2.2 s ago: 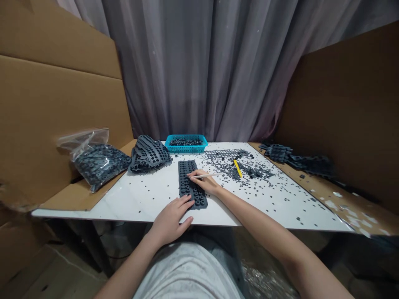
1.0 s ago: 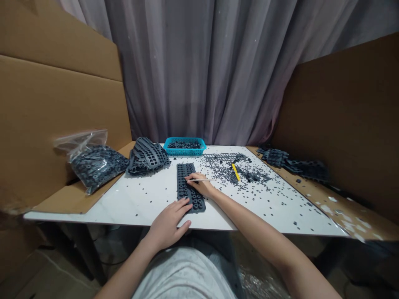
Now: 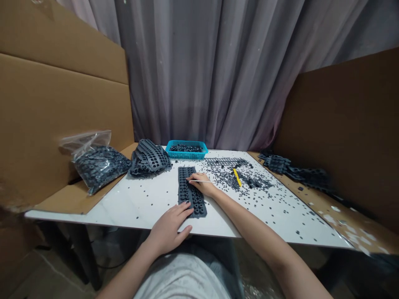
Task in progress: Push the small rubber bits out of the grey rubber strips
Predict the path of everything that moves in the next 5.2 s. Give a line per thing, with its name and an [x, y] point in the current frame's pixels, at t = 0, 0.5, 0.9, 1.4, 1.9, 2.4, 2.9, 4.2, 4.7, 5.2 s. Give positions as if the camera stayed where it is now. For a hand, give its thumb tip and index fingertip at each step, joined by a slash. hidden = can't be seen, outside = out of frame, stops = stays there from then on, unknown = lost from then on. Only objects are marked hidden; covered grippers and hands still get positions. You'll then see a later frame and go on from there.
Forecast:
thin white poking tool: [201, 181] [198, 180] [199, 181] [205, 178] [223, 170] [201, 181] [201, 187] [222, 171] [226, 170] [205, 180]
left hand: [190, 226]/[195, 210] [189, 227]/[194, 211] [189, 227]/[195, 211] [189, 227]/[195, 211] [190, 211]/[194, 213] [188, 213]/[192, 205] [191, 213]/[194, 198] [184, 170]/[183, 169] [186, 172]/[186, 172] [190, 179]/[188, 174]
right hand: [189, 181]/[187, 180] [189, 182]/[187, 182] [189, 182]/[187, 181] [195, 174]/[193, 174] [212, 168]/[210, 170] [190, 182]/[187, 181] [189, 184]/[185, 183] [209, 165]/[210, 168] [212, 166]/[211, 168] [193, 179]/[193, 180]

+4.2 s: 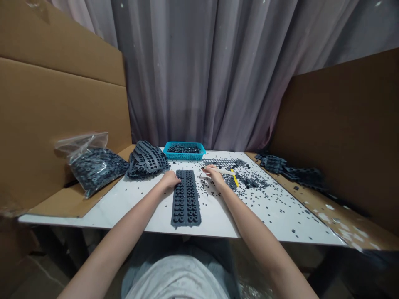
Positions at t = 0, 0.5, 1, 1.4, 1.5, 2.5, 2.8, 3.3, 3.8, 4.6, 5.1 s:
thin white poking tool: [219, 172] [223, 171] [203, 181] [201, 183] [201, 183] [202, 187] [211, 177] [203, 180] [202, 183] [209, 177] [205, 180]
left hand: [182, 172]/[181, 170] [184, 173]/[184, 173] [188, 181]/[186, 175] [187, 180]/[185, 174] [187, 179]/[185, 174] [184, 175]/[186, 175] [187, 181]/[186, 172] [188, 177]/[186, 174] [185, 174]/[186, 174] [186, 177]/[186, 172] [188, 182]/[188, 170]
right hand: [206, 166]/[207, 169] [209, 167]/[209, 169] [191, 181]/[191, 181] [190, 182]/[190, 182] [190, 182]/[190, 182] [191, 178]/[190, 180] [200, 172]/[200, 173] [192, 178]/[192, 178] [190, 180]/[189, 180] [198, 172]/[197, 172] [192, 177]/[192, 177]

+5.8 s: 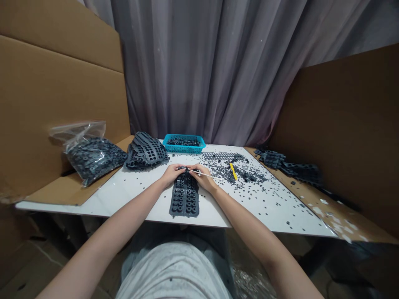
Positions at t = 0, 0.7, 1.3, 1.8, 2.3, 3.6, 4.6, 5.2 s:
thin white poking tool: [201, 174] [208, 174] [214, 170] [204, 174] [202, 175] [212, 172] stops
left hand: [186, 166]/[187, 167] [186, 167]/[187, 167] [188, 172]/[188, 158] [187, 168]/[188, 162] [188, 170]/[188, 164] [188, 173]/[188, 158] [188, 175]/[190, 160] [189, 178]/[191, 160]
right hand: [190, 171]/[189, 170] [198, 164]/[195, 165] [199, 163]/[198, 163] [191, 170]/[190, 169] [190, 171]/[188, 170] [194, 166]/[193, 166] [200, 162]/[199, 163] [196, 166]/[195, 167]

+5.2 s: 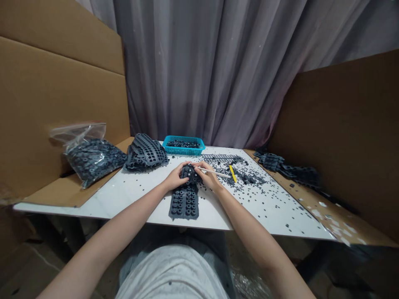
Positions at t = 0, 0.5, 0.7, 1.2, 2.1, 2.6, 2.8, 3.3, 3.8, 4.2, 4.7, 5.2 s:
thin white poking tool: [213, 172] [214, 170] [215, 170] [208, 173] [204, 171] [206, 182] [207, 178] [211, 173] [203, 173] [204, 173] [204, 178] [218, 173]
left hand: [189, 180]/[191, 162] [189, 180]/[190, 165] [188, 180]/[190, 165] [189, 181]/[190, 165] [189, 170]/[191, 166] [190, 171]/[191, 167] [190, 171]/[191, 168] [187, 169]/[188, 162] stops

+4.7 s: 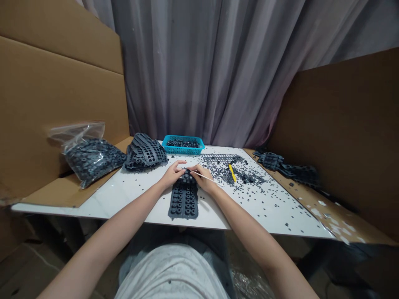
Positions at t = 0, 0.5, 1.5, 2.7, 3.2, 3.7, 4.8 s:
thin white poking tool: [203, 177] [217, 172] [203, 176] [203, 176] [203, 177] [205, 184] [204, 192]
left hand: [187, 171]/[187, 163] [186, 168]/[187, 163] [187, 171]/[186, 164] [183, 164]/[183, 165] [186, 169]/[186, 165] [187, 170]/[187, 167] [173, 178]/[175, 177]
right hand: [191, 172]/[189, 172] [199, 164]/[199, 165] [191, 172]/[189, 172] [190, 172]/[189, 171] [190, 172]/[189, 171] [193, 170]/[189, 170] [184, 191]/[184, 192]

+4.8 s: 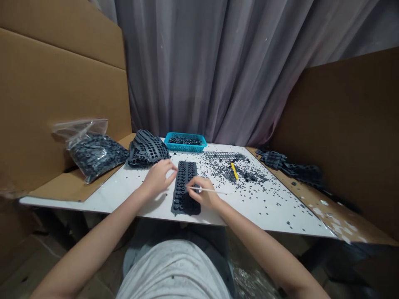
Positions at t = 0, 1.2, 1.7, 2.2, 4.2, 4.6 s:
thin white poking tool: [207, 190] [204, 213] [205, 220] [204, 220] [198, 206] [202, 206]
left hand: [176, 176]/[178, 175] [169, 223]/[178, 213] stops
right hand: [187, 188]/[187, 190] [183, 212]/[181, 212] [182, 211]/[179, 213] [182, 205]/[179, 207] [181, 194]/[180, 196] [181, 202]/[179, 203]

